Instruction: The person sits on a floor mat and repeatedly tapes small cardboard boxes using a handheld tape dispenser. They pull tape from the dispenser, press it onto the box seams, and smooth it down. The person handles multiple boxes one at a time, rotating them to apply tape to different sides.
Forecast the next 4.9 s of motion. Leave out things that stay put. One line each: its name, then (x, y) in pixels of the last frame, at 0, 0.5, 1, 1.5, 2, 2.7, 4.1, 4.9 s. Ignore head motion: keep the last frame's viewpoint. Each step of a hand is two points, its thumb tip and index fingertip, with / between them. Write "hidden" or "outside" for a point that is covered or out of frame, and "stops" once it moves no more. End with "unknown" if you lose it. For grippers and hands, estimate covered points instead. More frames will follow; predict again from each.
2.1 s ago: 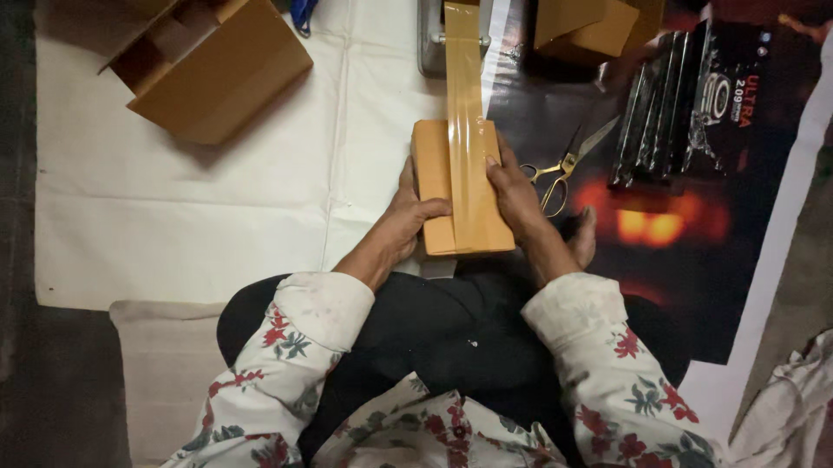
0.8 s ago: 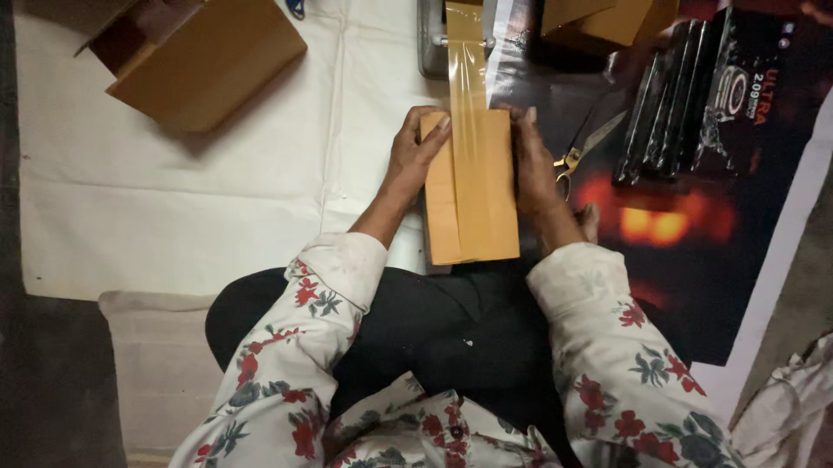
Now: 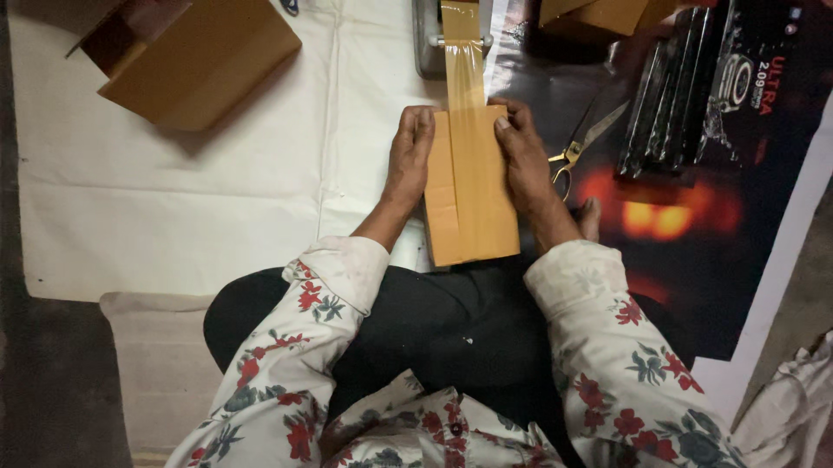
left hand: (426, 112)/(440, 116) (426, 112)/(440, 117) (426, 114)/(442, 117) (454, 124)/(441, 117) (447, 118)/(435, 114) (440, 117)/(436, 115) (445, 110)/(444, 114) (440, 115)/(442, 119)
right hand: (500, 119)/(492, 101) (500, 124)/(492, 105) (502, 124)/(493, 103) (511, 120)/(497, 105) (467, 265)/(518, 140) (452, 225)/(527, 120) (474, 228)/(521, 131) (483, 150)/(562, 96)

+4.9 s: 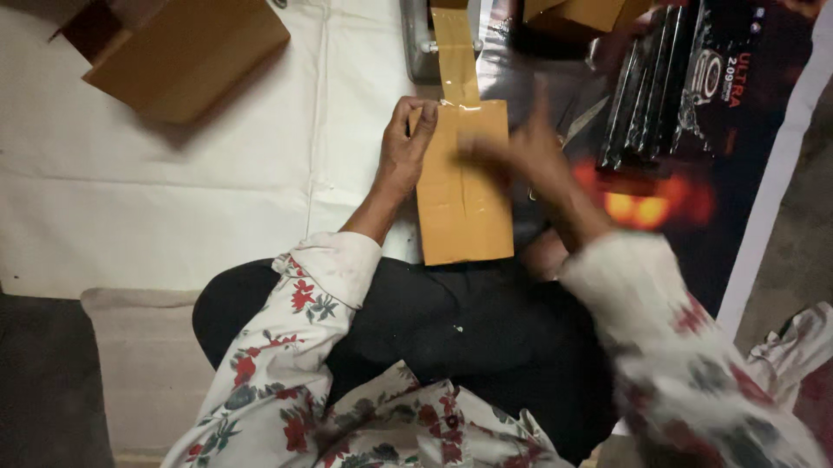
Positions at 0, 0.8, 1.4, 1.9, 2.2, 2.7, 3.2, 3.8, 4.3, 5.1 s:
small brown cardboard box: (463, 181) (460, 175) (459, 176) (465, 178) (465, 169) (456, 150) (432, 147) (435, 142) (447, 118) (462, 128)
grey tape dispenser with brown tape: (441, 35) (441, 35) (441, 35) (441, 35) (441, 35) outside outside stops
left hand: (432, 107)/(434, 111) (422, 98)/(426, 115) (428, 101)/(432, 113) (435, 99)/(437, 106) (377, 41)/(438, 69) outside/(421, 21) (441, 132)/(402, 91) (444, 134)/(412, 92) (455, 119)/(421, 62) (362, 47)/(446, 64)
right hand: (475, 143)/(552, 91) (485, 230)/(486, 191) (460, 221)/(478, 177) (461, 116)/(462, 120) (458, 122)/(459, 112) (457, 117)/(460, 96) (470, 91)/(460, 96) (445, 65)/(441, 90) (449, 33)/(455, 67) (469, 136)/(477, 84)

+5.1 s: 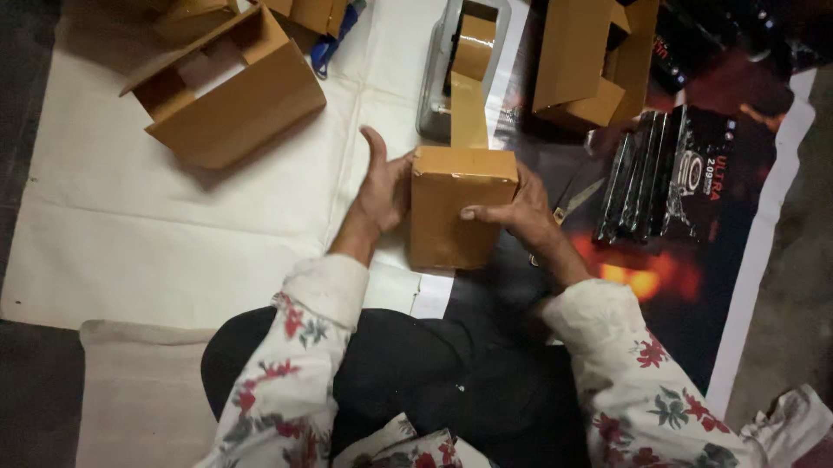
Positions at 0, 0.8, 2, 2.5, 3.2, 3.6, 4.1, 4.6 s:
small brown cardboard box: (461, 205) (470, 219) (462, 230) (456, 233) (444, 212) (437, 214) (431, 212) (424, 210)
grey tape dispenser with brown tape: (463, 62) (463, 62) (463, 62) (464, 88) (441, 63) (441, 63) (441, 63) (453, 63)
left hand: (372, 131)/(449, 144) (452, 233)/(443, 162) (434, 191)/(436, 184) (436, 210)/(422, 177) (427, 211)/(397, 157) (415, 191)/(402, 153) (421, 158)/(402, 138) (408, 155)/(401, 139)
right hand: (467, 214)/(477, 166) (472, 238)/(487, 193) (487, 211)/(469, 199) (466, 168)/(464, 181) (496, 182)/(475, 198) (471, 208)/(464, 194) (470, 210)/(466, 189) (441, 122)/(490, 74)

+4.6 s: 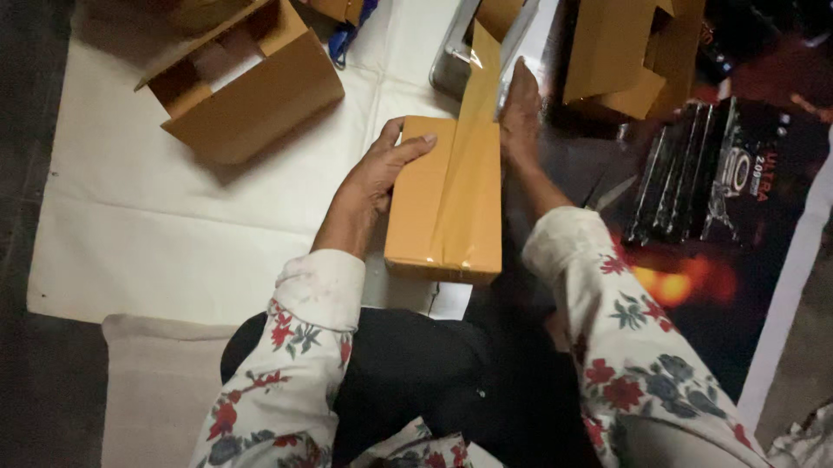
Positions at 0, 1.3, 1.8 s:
small brown cardboard box: (445, 199) (464, 192) (465, 192)
grey tape dispenser with brown tape: (482, 42) (453, 48) (453, 48)
right hand: (466, 106)/(520, 54) (505, 170)/(493, 147) (510, 166)/(498, 141)

